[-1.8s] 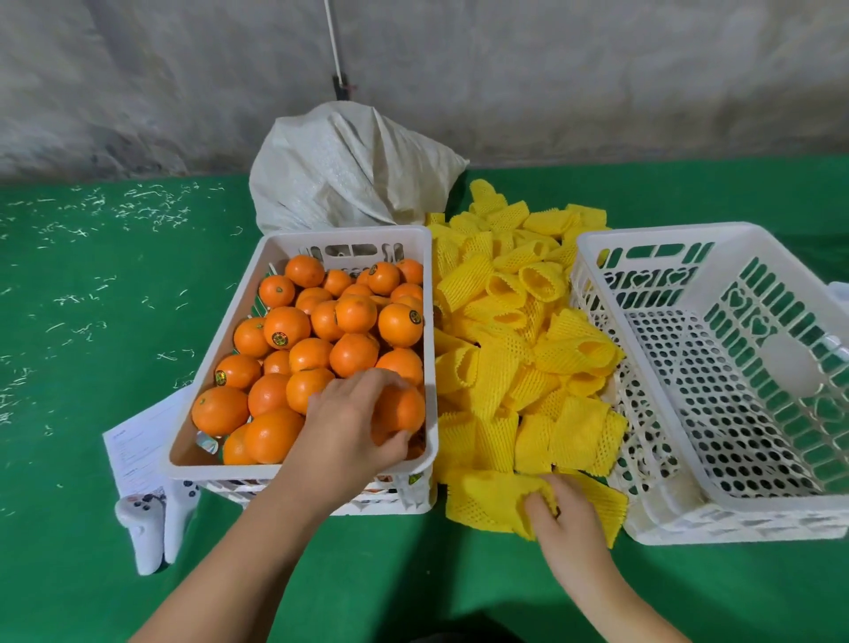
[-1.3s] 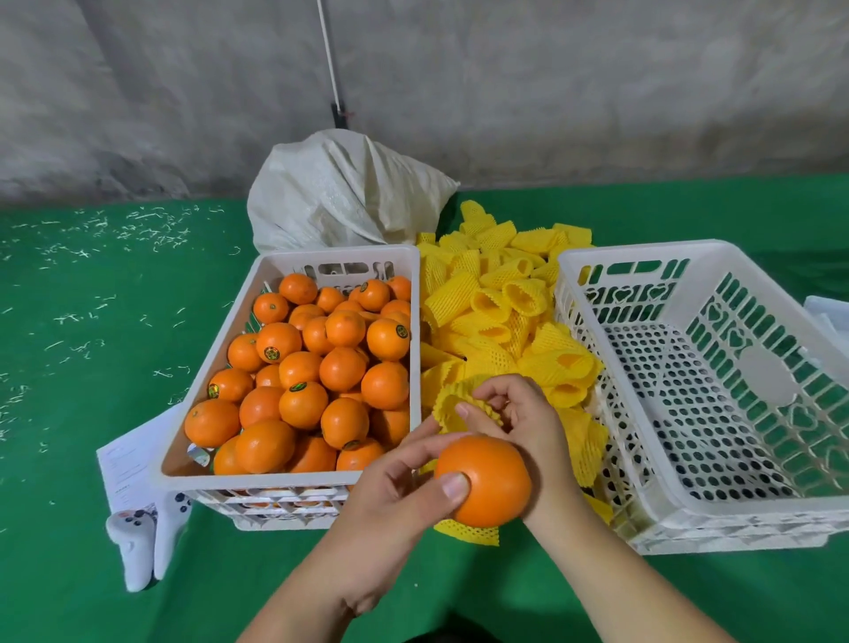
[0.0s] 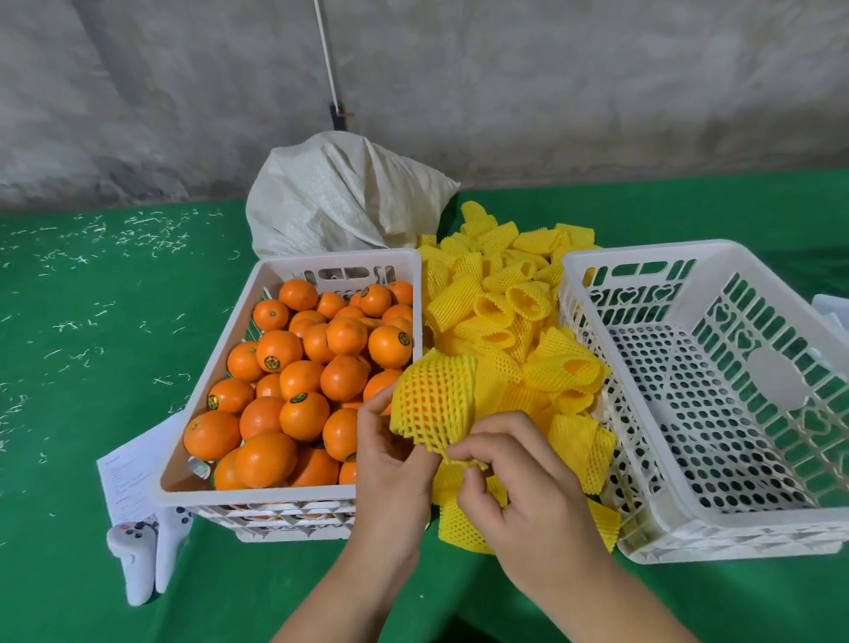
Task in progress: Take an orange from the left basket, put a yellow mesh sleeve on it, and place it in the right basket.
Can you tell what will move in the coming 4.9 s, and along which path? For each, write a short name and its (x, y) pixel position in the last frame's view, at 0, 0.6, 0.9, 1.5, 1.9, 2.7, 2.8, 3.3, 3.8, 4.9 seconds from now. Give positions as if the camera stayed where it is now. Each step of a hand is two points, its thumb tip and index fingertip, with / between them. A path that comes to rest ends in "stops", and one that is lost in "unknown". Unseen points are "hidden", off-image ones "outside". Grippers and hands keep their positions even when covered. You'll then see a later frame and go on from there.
orange: (432, 402) (455, 385) (504, 403) (620, 348) (711, 384) (658, 348) stops
yellow mesh sleeve: (434, 399) (458, 381) (506, 399) (624, 344) (713, 383) (660, 347) stops
orange: (383, 388) (383, 388) (383, 388) (383, 388) (394, 386) (438, 383) (451, 384) (463, 394) (467, 395) (457, 378)
yellow mesh sleeve: hidden hidden hidden hidden (562, 371) (534, 365) (511, 366) (487, 375) (497, 340) (468, 347)
left hand: (451, 439)/(414, 387) (468, 412)/(442, 383) (490, 423)/(463, 378) (514, 434)/(526, 423) (397, 425)/(407, 379) (460, 403)/(431, 347) (471, 401)/(443, 349) (473, 402)/(456, 361) (482, 397)/(464, 363) (480, 394)/(445, 351)
right hand: (474, 460)/(455, 445) (499, 439)/(498, 420) (504, 394)/(498, 358) (606, 350)/(646, 311) (633, 383)/(644, 346) (542, 360)/(552, 363) (528, 358)/(540, 366) (509, 378)/(505, 376) (495, 369)/(492, 357) (508, 375)/(493, 360)

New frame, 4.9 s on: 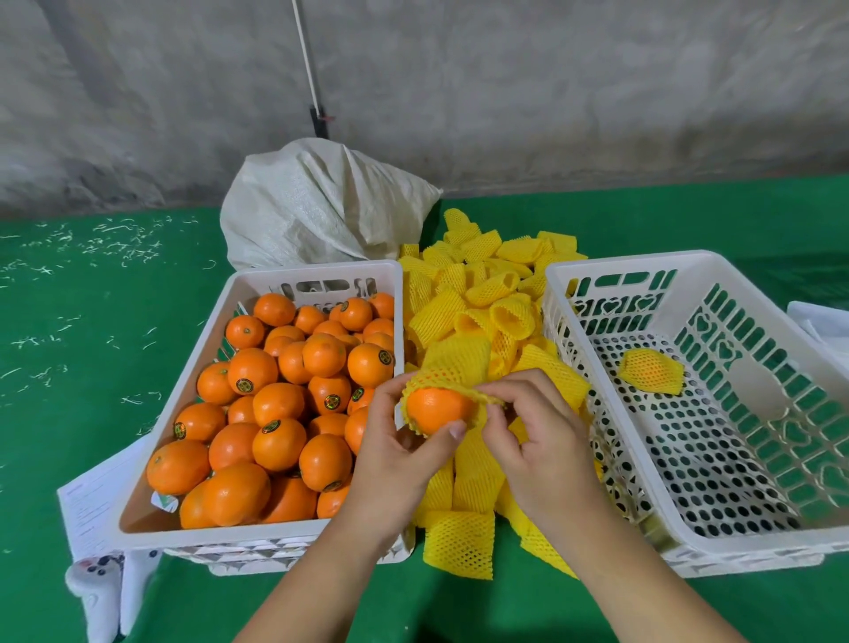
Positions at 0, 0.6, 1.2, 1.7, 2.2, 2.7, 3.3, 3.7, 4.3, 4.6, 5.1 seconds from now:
orange: (439, 407) (426, 387) (487, 378) (709, 343) (704, 510) stops
yellow mesh sleeve: (451, 374) (428, 383) (485, 376) (709, 342) (705, 510) stops
orange: (359, 430) (359, 430) (359, 430) (376, 418) (364, 406) (346, 431) (318, 432) (358, 399) (388, 433) (515, 382) (651, 345)
yellow mesh sleeve: hidden hidden hidden (489, 398) (469, 388) (391, 378) (356, 396) (374, 381) (398, 422) (517, 379) (653, 342)
yellow mesh sleeve: hidden hidden hidden hidden hidden (412, 581) (412, 581) (412, 581) (412, 581) (412, 581) (446, 592)
left hand: (463, 424)/(427, 376) (435, 413)/(404, 371) (446, 426)/(449, 407) (384, 417)/(377, 371) (402, 422)/(365, 362) (389, 435)/(394, 393) (383, 435)/(350, 380) (408, 427)/(392, 384) (425, 440)/(384, 401) (469, 498)/(471, 460) (425, 559)/(470, 506)
right hand: (493, 404)/(477, 388) (468, 424)/(451, 407) (469, 390)/(490, 350) (634, 369)/(680, 324) (481, 398)/(475, 378) (421, 399)/(413, 388) (416, 427)/(396, 422) (420, 418)/(397, 375) (384, 446)/(423, 381) (496, 400)/(548, 344) (571, 422)/(582, 365)

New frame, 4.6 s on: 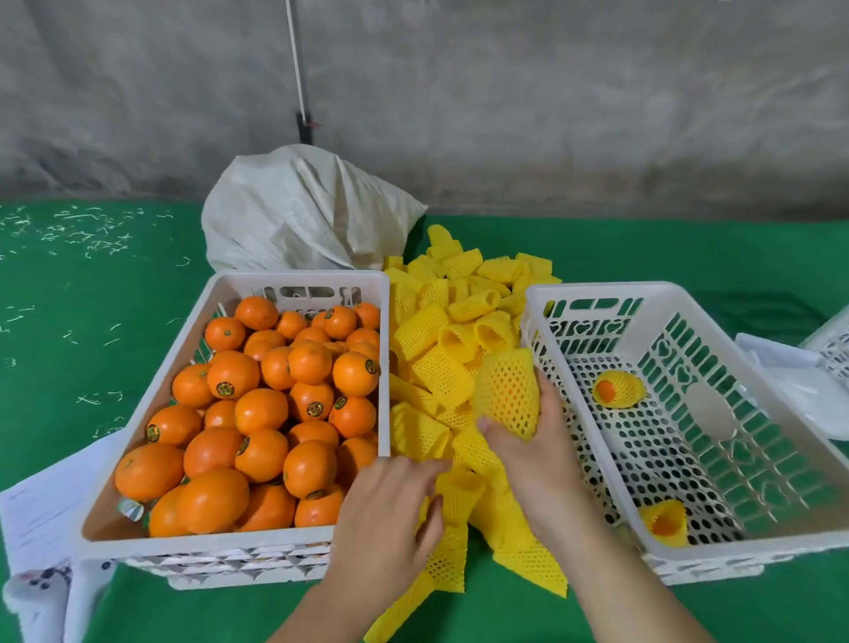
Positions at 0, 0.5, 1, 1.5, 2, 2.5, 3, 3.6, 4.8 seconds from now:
orange: (507, 394) (624, 366) (596, 378) stops
yellow mesh sleeve: (507, 391) (625, 363) (595, 378) stops
orange with sticker: (356, 373) (356, 373) (360, 374) (366, 376) (387, 412) (409, 420) (430, 450) (414, 433) (406, 439)
yellow mesh sleeve: hidden hidden hidden hidden (439, 494) (451, 420) (435, 388) (430, 384) (394, 412)
yellow mesh sleeve: (399, 607) (421, 602) (443, 465) (416, 470) (476, 634) stops
left hand: (451, 506)/(455, 469) (399, 570)/(446, 516) (384, 381)/(381, 343) (377, 396)/(350, 352) (395, 439)/(374, 386) (436, 446)/(400, 385) (435, 448)/(439, 416) (423, 437)/(417, 406) (417, 441)/(395, 391)
right hand: (481, 411)/(531, 360) (546, 436)/(558, 382) (470, 423)/(466, 413) (470, 406)/(454, 396) (427, 494)/(433, 474) (466, 436)/(458, 399) (450, 411)/(461, 394) (451, 403)/(442, 390) (447, 425)/(434, 404)

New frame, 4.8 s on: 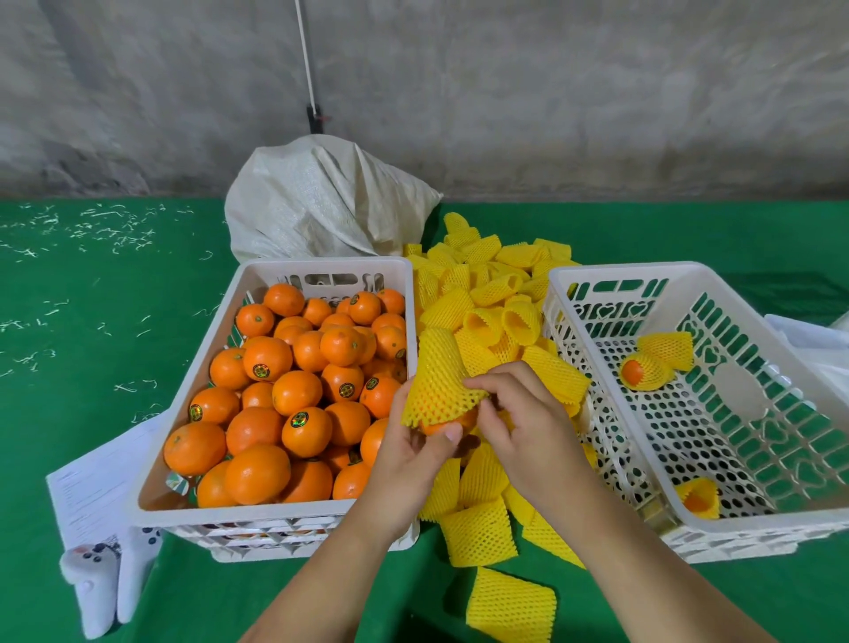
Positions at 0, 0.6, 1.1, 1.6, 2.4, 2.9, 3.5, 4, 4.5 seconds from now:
orange with sticker: (446, 411) (438, 401) (464, 398) (657, 352) (639, 400) stops
yellow mesh sleeve: (440, 381) (441, 390) (463, 395) (657, 351) (641, 400) stops
orange with sticker: (375, 443) (375, 443) (375, 443) (396, 444) (425, 411) (419, 415) (419, 423) (426, 410) (418, 400)
yellow mesh sleeve: hidden hidden hidden hidden (534, 393) (459, 393) (441, 369) (439, 369) (417, 386)
left hand: (454, 416)/(428, 370) (462, 420)/(431, 380) (465, 426)/(435, 371) (404, 421)/(405, 404) (443, 419)/(424, 378) (406, 390)/(424, 382) (417, 398)/(427, 391) (445, 428)/(415, 371) (437, 426)/(408, 371)
right hand: (483, 400)/(469, 380) (481, 424)/(466, 407) (434, 423)/(465, 367) (626, 378)/(661, 341) (552, 405)/(541, 392) (462, 392)/(469, 357) (447, 392)/(448, 387) (462, 399)/(455, 386) (439, 424)/(439, 369)

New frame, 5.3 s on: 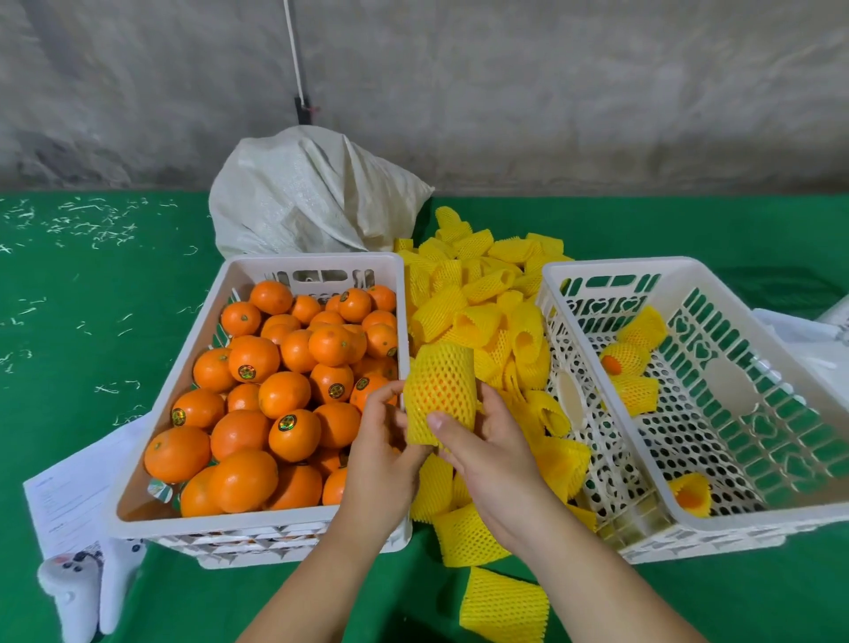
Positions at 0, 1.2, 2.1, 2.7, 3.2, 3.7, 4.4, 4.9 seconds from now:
orange with sticker: (440, 396) (668, 400) stops
yellow mesh sleeve: (440, 392) (671, 402) stops
orange with sticker: (295, 435) (367, 393) (415, 412) (447, 406) (455, 416) (659, 338) (677, 446) (677, 446)
yellow mesh sleeve: hidden (520, 355) (433, 370) (451, 385) (454, 412) (661, 338) (679, 446) (679, 446)
orange: (337, 424) (337, 424) (337, 424) (337, 424) (337, 424) (334, 412) (433, 398) (498, 447)
yellow mesh sleeve: hidden hidden hidden hidden hidden hidden (510, 416) (464, 375)
left hand: (432, 432)/(411, 386) (376, 405)/(353, 370) (406, 410)/(419, 404) (467, 422)/(443, 366) (461, 420)/(433, 379) (363, 439)/(357, 391) (454, 402)/(414, 365) (512, 434)/(498, 405)
right hand: (424, 419)/(445, 371) (511, 364)/(519, 353) (449, 403)/(449, 393) (481, 415)/(473, 405) (447, 402)/(448, 373) (604, 343)/(675, 332) (523, 449)/(516, 432) (503, 428)/(476, 390)

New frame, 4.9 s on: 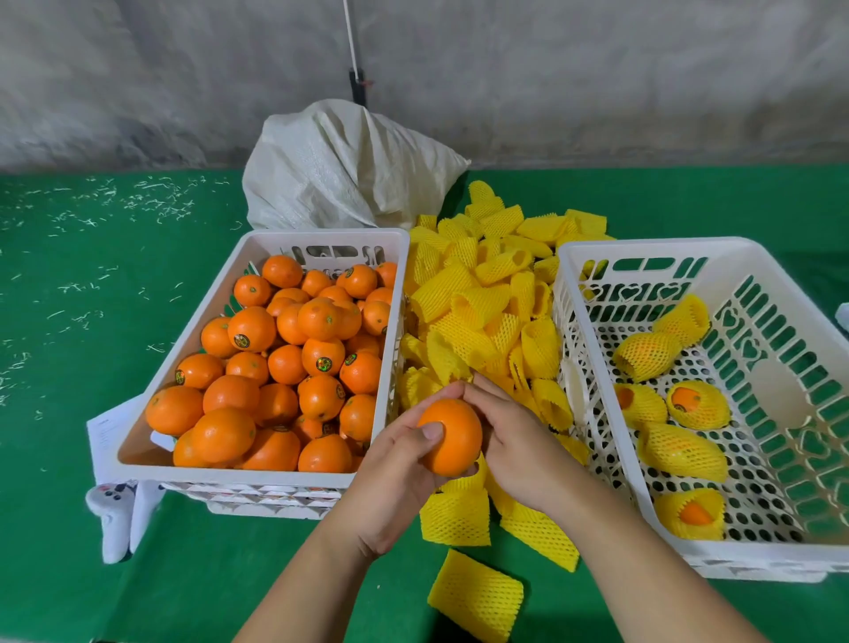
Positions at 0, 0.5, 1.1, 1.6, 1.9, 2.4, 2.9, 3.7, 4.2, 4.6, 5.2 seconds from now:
orange: (448, 435) (431, 414) (434, 400) (422, 385) (438, 387) (473, 398) (658, 360) (587, 324) stops
yellow mesh sleeve: (448, 358) (455, 375) (444, 378) (430, 382) (444, 383) (476, 396) (661, 359) (572, 326) stops
orange: (358, 418) (358, 418) (358, 418) (358, 418) (358, 418) (358, 418) (362, 417) (346, 408) (316, 407) (320, 403) (337, 398)
yellow mesh sleeve: hidden hidden hidden hidden hidden hidden hidden hidden (554, 471) (461, 392) (429, 445)
left hand: (454, 424)/(464, 391) (451, 437)/(432, 373) (452, 416)/(419, 380) (438, 426)/(402, 371) (460, 418)/(419, 378) (489, 435)/(442, 364) (371, 426)/(372, 376) (373, 420)/(346, 378) (372, 417)/(345, 367) (374, 410)/(356, 361) (388, 396)/(375, 363)
right hand: (472, 415)/(449, 374) (471, 413)/(455, 381) (486, 403)/(463, 382) (482, 421)/(472, 401) (476, 417)/(480, 382) (452, 410)/(472, 361) (568, 399)/(612, 345) (570, 450)/(567, 441) (563, 446)/(554, 446) (482, 385)/(479, 381) (419, 471)/(437, 417)

